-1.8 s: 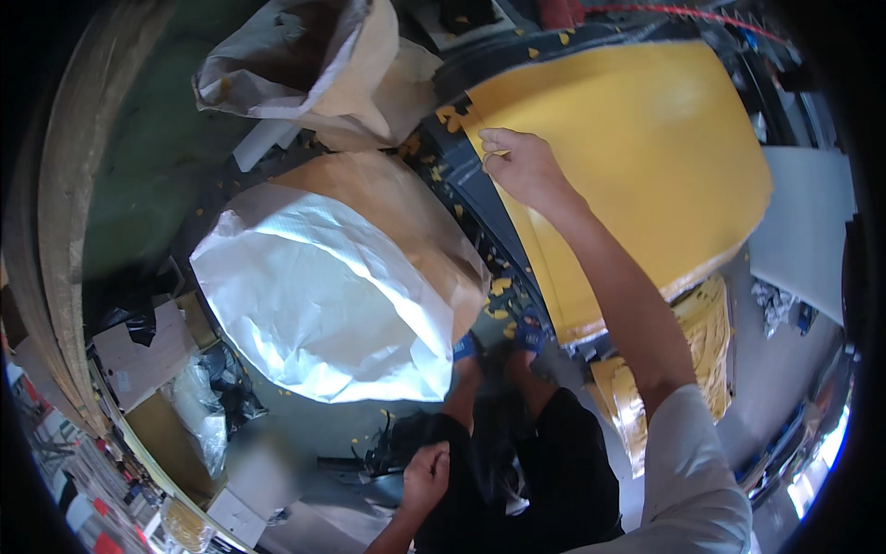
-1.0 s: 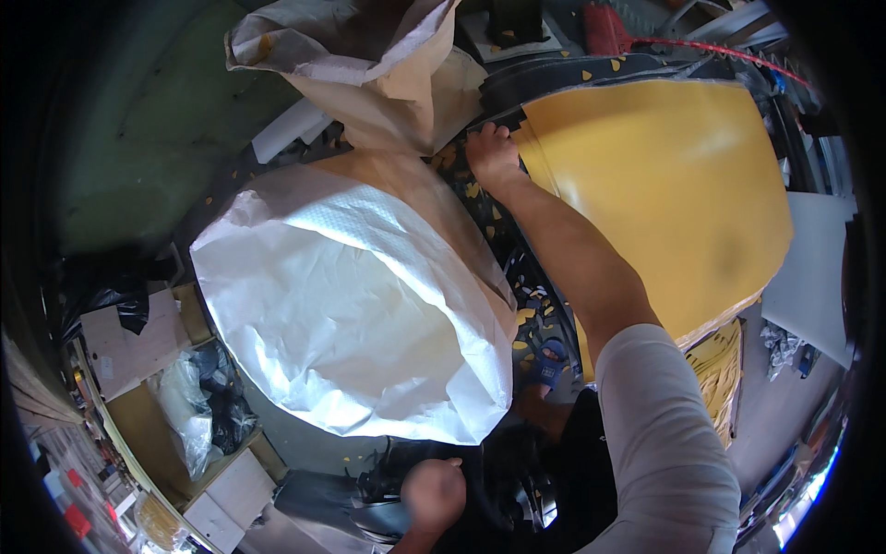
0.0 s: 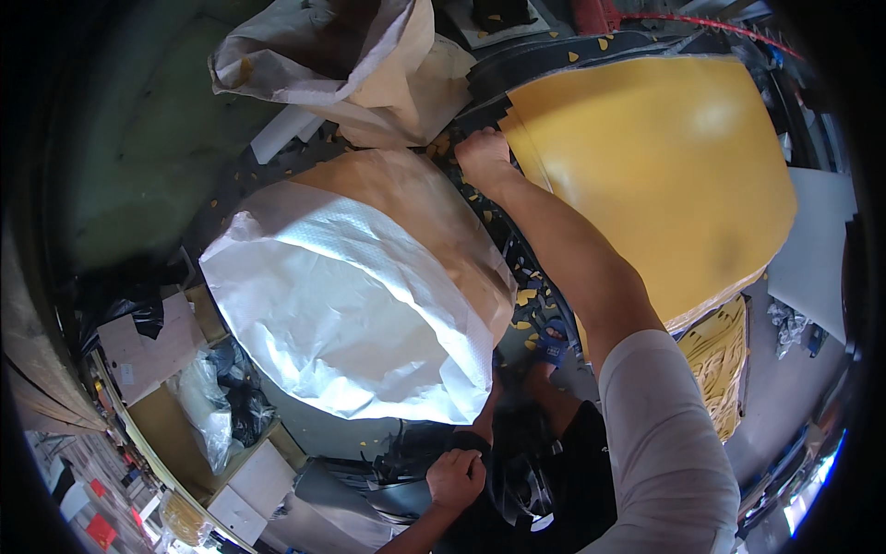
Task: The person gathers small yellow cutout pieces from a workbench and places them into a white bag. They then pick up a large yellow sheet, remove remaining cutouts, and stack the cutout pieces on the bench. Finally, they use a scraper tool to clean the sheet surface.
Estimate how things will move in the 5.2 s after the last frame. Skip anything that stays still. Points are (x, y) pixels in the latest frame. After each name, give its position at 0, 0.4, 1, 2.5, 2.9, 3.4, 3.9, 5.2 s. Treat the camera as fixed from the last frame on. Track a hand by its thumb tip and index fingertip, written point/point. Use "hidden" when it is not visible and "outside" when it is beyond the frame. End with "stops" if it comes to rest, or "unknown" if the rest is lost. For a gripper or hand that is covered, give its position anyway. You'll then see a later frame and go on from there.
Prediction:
large yellow sheet: (651, 180) (651, 180) (646, 209) outside (576, 506) outside hidden (66, 283)
left hand: (477, 458)/(478, 454) (480, 458)/(479, 456) (483, 462)/(480, 462) (494, 484)/(453, 462) (460, 533)/(430, 515) (497, 532)/(466, 508) outside (62, 351)/(80, 321)
right hand: (472, 168)/(471, 156) (499, 209)/(496, 168) (584, 332)/(572, 335) unknown

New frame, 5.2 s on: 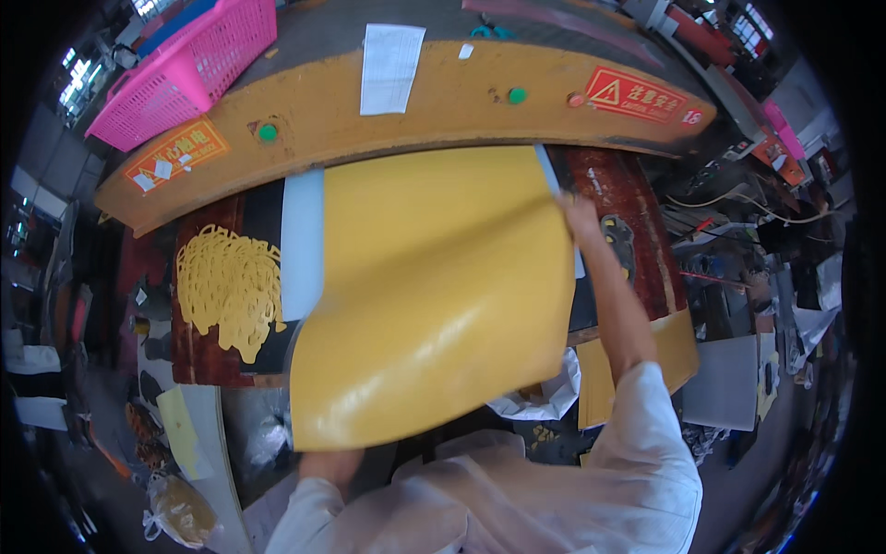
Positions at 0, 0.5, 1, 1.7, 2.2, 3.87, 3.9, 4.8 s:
large yellow sheet: (436, 284) (429, 231) (425, 220) (402, 221) stops
left hand: (337, 305)/(364, 299) (312, 303)/(329, 302) (326, 275)/(320, 274) (255, 342)/(240, 328) (250, 335)/(251, 334) (277, 337)/(281, 332) (277, 340)/(280, 334) (265, 337)/(260, 329)
right hand: (559, 198)/(554, 205) (560, 236)/(557, 240) (568, 232)/(576, 231) (278, 337)/(283, 335) (264, 317)/(280, 302) (269, 318)/(288, 301) (272, 317)/(291, 303) (260, 318)/(285, 306)

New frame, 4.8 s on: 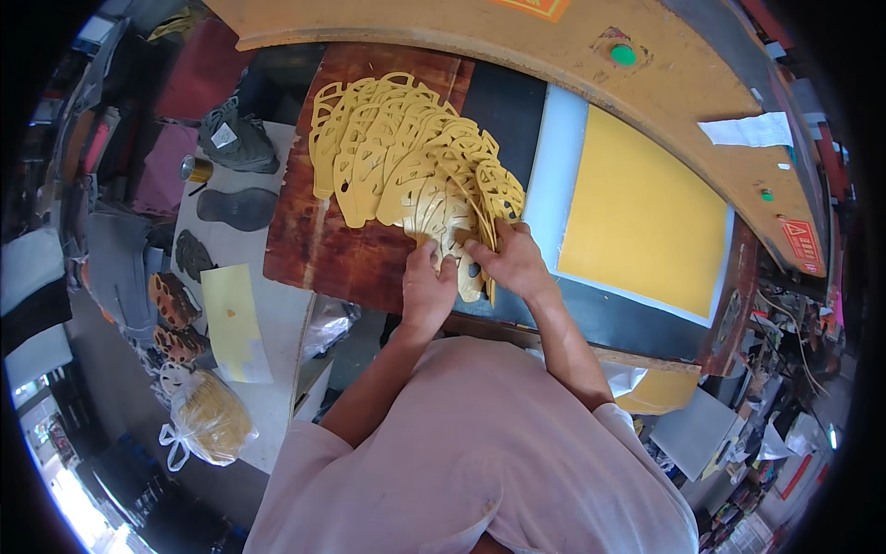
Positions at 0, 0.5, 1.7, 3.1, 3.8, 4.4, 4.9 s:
bunch of yellow cutout pieces: (471, 208) (476, 212) (462, 186) (516, 197) (482, 222) (506, 216) (476, 212)
left hand: (448, 257)/(435, 240) (442, 216)/(439, 214) (421, 223)/(406, 198) (511, 219)/(526, 184) (460, 232)/(462, 198) (490, 271)/(471, 209) (452, 227)/(456, 197)
right hand: (472, 243)/(495, 233) (502, 233)/(515, 222) (457, 200)/(497, 192) (524, 197)/(521, 189) (500, 237)/(517, 196) (503, 225)/(520, 202) (493, 219)/(504, 201)

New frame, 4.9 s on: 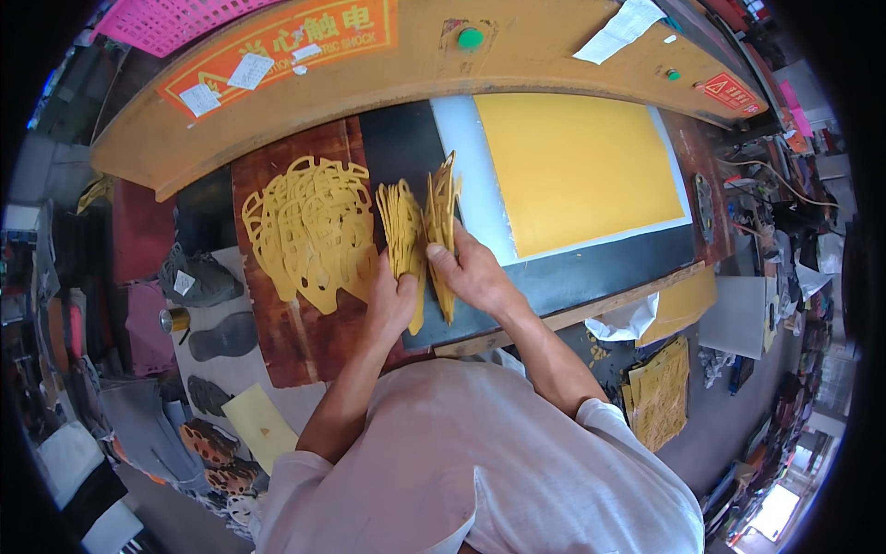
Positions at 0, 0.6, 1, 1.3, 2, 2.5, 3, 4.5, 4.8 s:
bunch of yellow cutout pieces: (422, 247) (431, 243) (437, 247) (436, 247) (428, 251) (426, 247) (425, 248) (452, 228) (448, 222)
left hand: (408, 270)/(400, 242) (425, 264)/(414, 238) (428, 262)/(415, 237) (420, 263)/(408, 241) (400, 263)/(396, 254) (401, 256)/(398, 248) (399, 259)/(400, 245) (463, 290)/(435, 234) (472, 294)/(430, 236)
right hand: (436, 246)/(439, 225) (461, 255)/(453, 236) (469, 262)/(470, 236) (470, 263)/(463, 247) (497, 256)/(489, 235) (472, 269)/(481, 240) (459, 277)/(454, 262) (438, 245)/(451, 222) (441, 239)/(461, 211)

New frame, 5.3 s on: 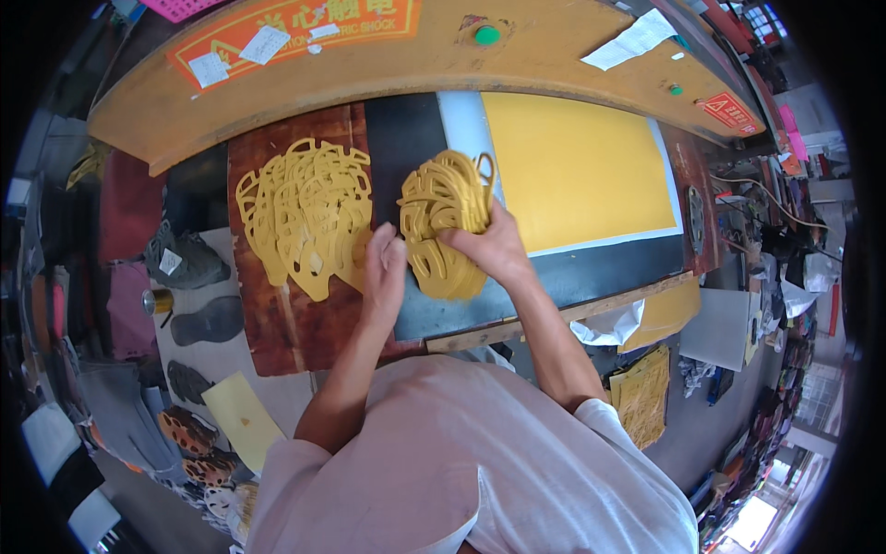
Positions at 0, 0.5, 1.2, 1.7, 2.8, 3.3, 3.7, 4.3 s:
bunch of yellow cutout pieces: (446, 224) (442, 239) (571, 268) (612, 320) (633, 292) (631, 286) (660, 307) (635, 275)
left hand: (404, 243)/(397, 223) (386, 229)/(413, 218) (400, 204)/(394, 199) (411, 222)/(404, 217) (460, 273)/(444, 273) (448, 283)/(436, 288) (568, 307)/(567, 300) (605, 319)/(601, 276)
right hand: (444, 233)/(458, 198) (434, 270)/(460, 209) (580, 287)/(579, 248) (629, 336)/(623, 303) (652, 304)/(637, 275) (644, 300)/(632, 273) (670, 322)/(659, 288) (652, 293)/(642, 257)

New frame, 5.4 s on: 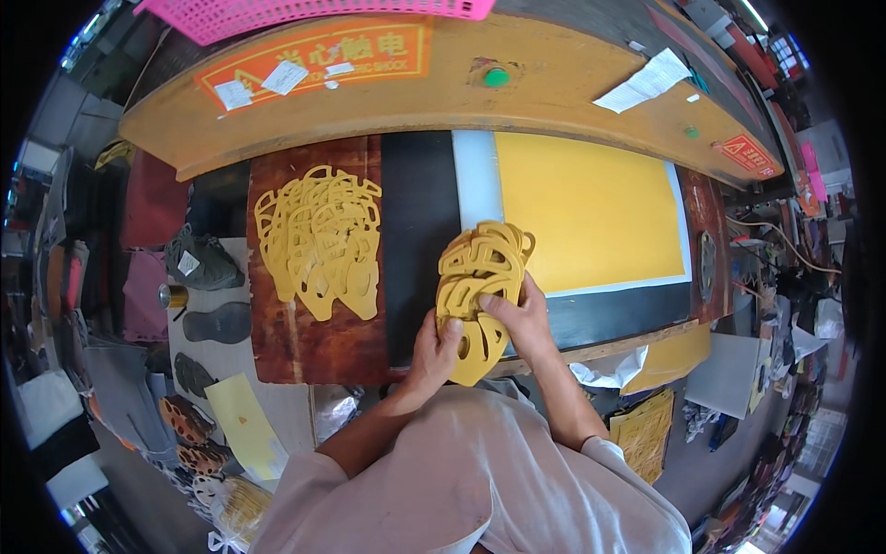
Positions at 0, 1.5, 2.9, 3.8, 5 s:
bunch of yellow cutout pieces: (480, 295) (451, 256) stops
bunch of yellow cutout pieces: (320, 238) (324, 234) (341, 284) (313, 280) (356, 287)
left hand: (458, 319)/(454, 307) (299, 237)/(298, 249) (340, 298)/(329, 266) (325, 301)/(318, 281) (359, 339)/(341, 265)
right hand: (483, 298)/(490, 267) (332, 263)/(361, 223) (343, 276)/(341, 271) (373, 253)/(374, 244) (363, 300)/(372, 269)

